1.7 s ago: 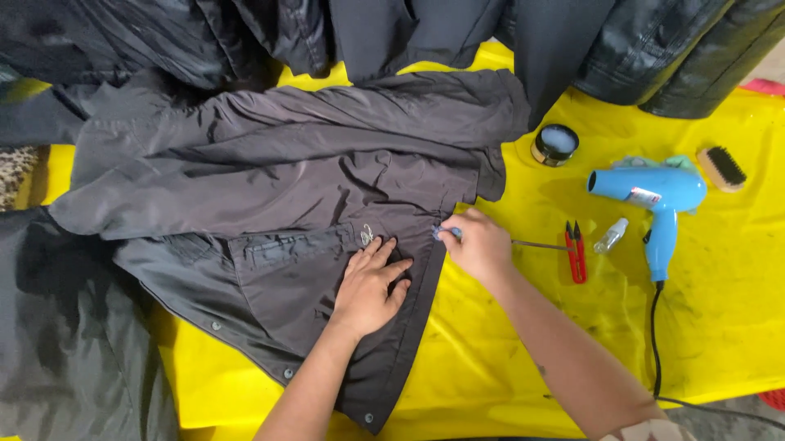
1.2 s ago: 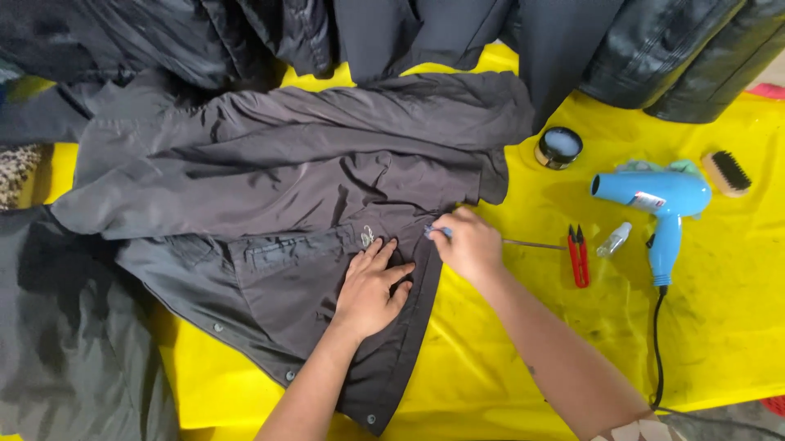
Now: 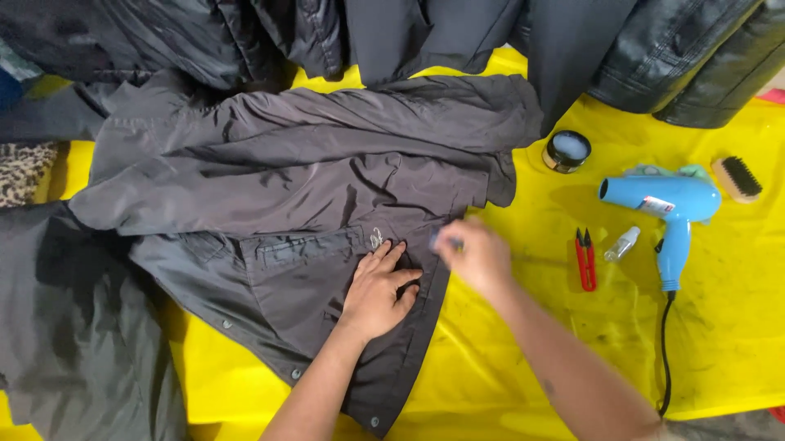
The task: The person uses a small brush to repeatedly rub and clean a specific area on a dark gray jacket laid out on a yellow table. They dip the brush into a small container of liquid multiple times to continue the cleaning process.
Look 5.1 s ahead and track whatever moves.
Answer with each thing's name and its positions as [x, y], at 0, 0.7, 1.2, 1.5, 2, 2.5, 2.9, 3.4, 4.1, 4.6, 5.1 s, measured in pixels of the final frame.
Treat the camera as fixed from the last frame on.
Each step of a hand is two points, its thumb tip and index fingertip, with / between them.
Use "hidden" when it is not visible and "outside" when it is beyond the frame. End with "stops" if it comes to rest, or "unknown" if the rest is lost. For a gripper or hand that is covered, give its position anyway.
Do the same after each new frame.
thin long-handled brush with blue tip: [491, 250] [497, 284] [493, 275] [500, 240] [494, 239] [501, 247] [495, 292] [503, 306] [500, 301] [494, 309] [485, 317]
right hand: [436, 243]/[439, 239] [439, 273]/[442, 264] [429, 271]/[431, 264] [440, 232]/[444, 227] [436, 225]/[442, 222] [441, 234]/[447, 228] [433, 292]/[436, 283] [440, 300]/[444, 292] [432, 300]/[438, 297] [432, 310]/[435, 304] [425, 321]/[429, 310]

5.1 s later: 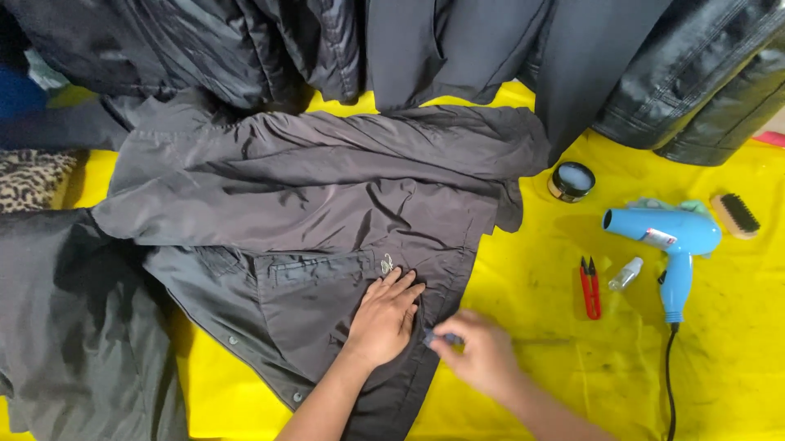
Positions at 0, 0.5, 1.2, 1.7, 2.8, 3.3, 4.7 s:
thin long-handled brush with blue tip: [491, 342] [495, 324] [508, 267] [501, 291] [510, 316] [529, 297] [515, 274]
dark gray jacket with snap buttons and small logo: [318, 234] [318, 234] [318, 234] [318, 234] [318, 234] [319, 260] [316, 262]
left hand: [414, 307]/[423, 286] [417, 308]/[425, 296] [416, 312]/[428, 304] [418, 314]/[430, 306] [415, 353]/[427, 344] [428, 359]/[427, 343] [461, 339]/[453, 290]
right hand: [431, 343]/[435, 333] [434, 317]/[439, 307] [447, 248]/[454, 243] [460, 271]/[460, 254] [499, 305]/[476, 310] [501, 293]/[494, 295] [469, 287]/[476, 277]

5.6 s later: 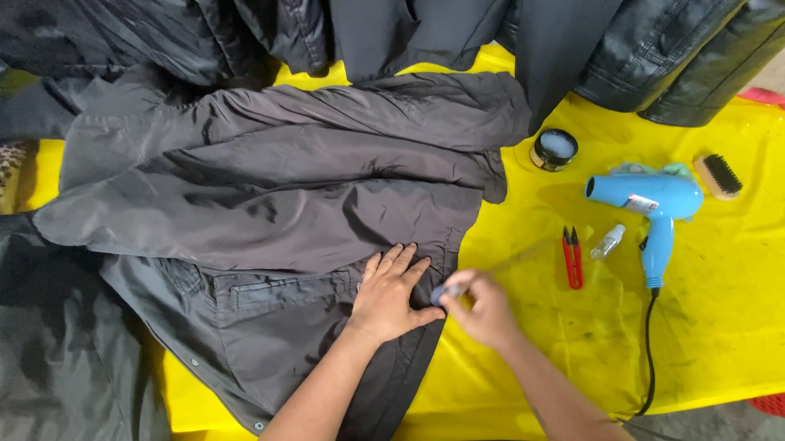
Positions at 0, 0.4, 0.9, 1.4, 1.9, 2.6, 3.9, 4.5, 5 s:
thin long-handled brush with blue tip: [488, 272] [499, 231] [502, 227] [491, 229] [497, 248] [503, 241] [495, 291] [496, 271] [494, 272]
right hand: [440, 300]/[446, 288] [447, 252]/[465, 257] [447, 250]/[459, 255] [441, 249]/[452, 249] [442, 259]/[452, 256] [444, 250]/[450, 244] [442, 304]/[448, 300] [440, 286]/[446, 274] [440, 290]/[445, 276]

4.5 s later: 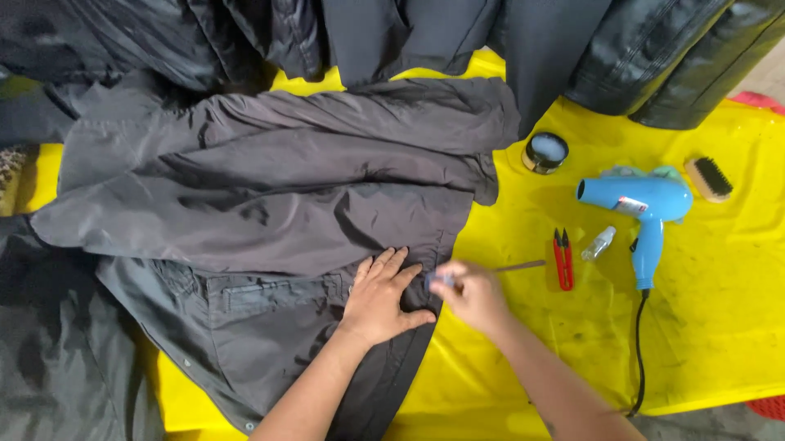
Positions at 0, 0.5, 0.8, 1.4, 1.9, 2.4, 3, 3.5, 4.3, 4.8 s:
thin long-handled brush with blue tip: [487, 272] [485, 273] [491, 249] [495, 253] [478, 265] [486, 263] [489, 275] [489, 299] [468, 294] [465, 294]
right hand: [432, 287]/[437, 275] [431, 291]/[436, 278] [433, 255]/[442, 257] [431, 269]/[438, 265] [434, 267]/[443, 260] [436, 267]/[440, 255] [434, 290]/[436, 283] [441, 313]/[442, 307] [433, 289]/[435, 285] [430, 290]/[434, 286]

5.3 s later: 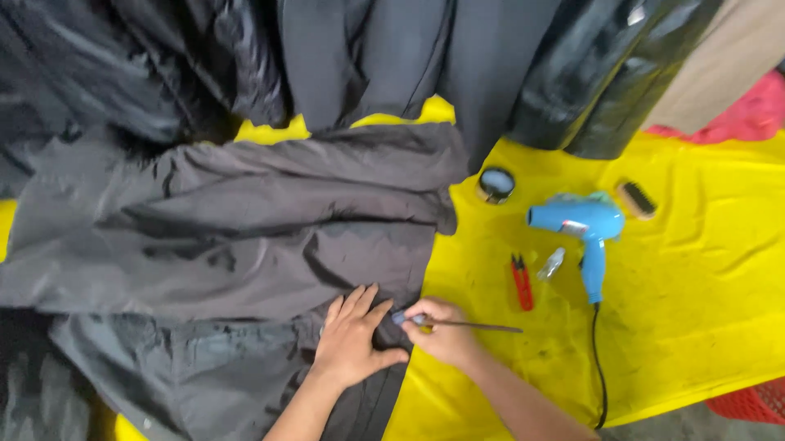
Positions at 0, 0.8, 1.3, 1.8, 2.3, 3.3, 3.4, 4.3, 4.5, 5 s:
thin long-handled brush with blue tip: [456, 323] [442, 286] [428, 287] [428, 284] [437, 277] [452, 280] [445, 268] [441, 329] [448, 311] [443, 331]
left hand: [408, 355]/[391, 301] [408, 353]/[390, 302] [393, 336]/[385, 300] [387, 323]/[389, 294] [390, 303]/[388, 278] [388, 286]/[387, 262] [387, 285]/[386, 262] [385, 286]/[396, 266] [385, 289]/[398, 271] [384, 291]/[395, 276]
right hand: [405, 324]/[407, 319] [404, 286]/[406, 279] [405, 288]/[408, 277] [406, 283]/[403, 281] [400, 275]/[403, 265] [398, 283]/[398, 274] [401, 264]/[404, 255] [397, 319]/[398, 319] [397, 326]/[396, 324] [387, 355]/[386, 351]

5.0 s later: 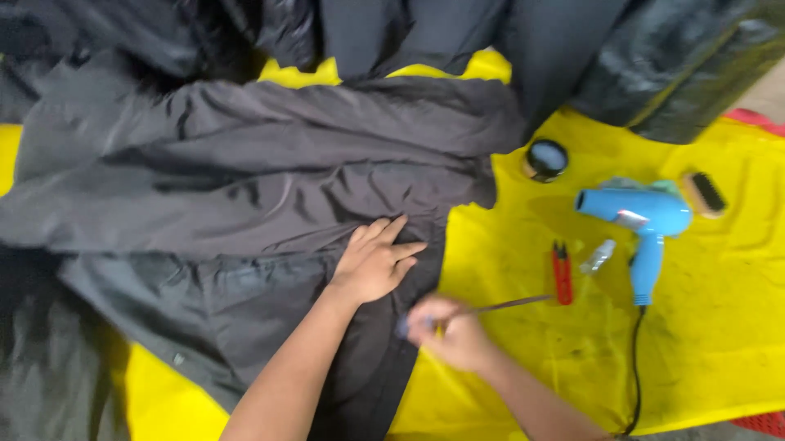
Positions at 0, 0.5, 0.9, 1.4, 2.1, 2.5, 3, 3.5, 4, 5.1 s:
thin long-handled brush with blue tip: [475, 311] [447, 375] [475, 291] [476, 295] [470, 331] [476, 349] [463, 335] [461, 302] [457, 280] [482, 260]
dark gray jacket with snap buttons and small logo: [264, 233] [264, 233] [264, 233] [266, 236] [264, 253] [263, 245] stops
left hand: [412, 260]/[425, 246] [412, 255]/[421, 243] [406, 247]/[410, 239] [451, 307]/[421, 306] [433, 285]/[432, 258] [427, 256]/[426, 233] [428, 255]/[425, 231] [433, 254]/[420, 219] [422, 242]/[419, 219] [417, 257]/[413, 232]
right hand: [411, 328]/[410, 324] [390, 383]/[392, 377] [417, 280]/[417, 272] [419, 301]/[416, 290] [428, 316]/[427, 312] [410, 340]/[415, 340] [409, 324]/[408, 327] [419, 288]/[424, 285] [417, 274]/[420, 267] [432, 259]/[434, 250]

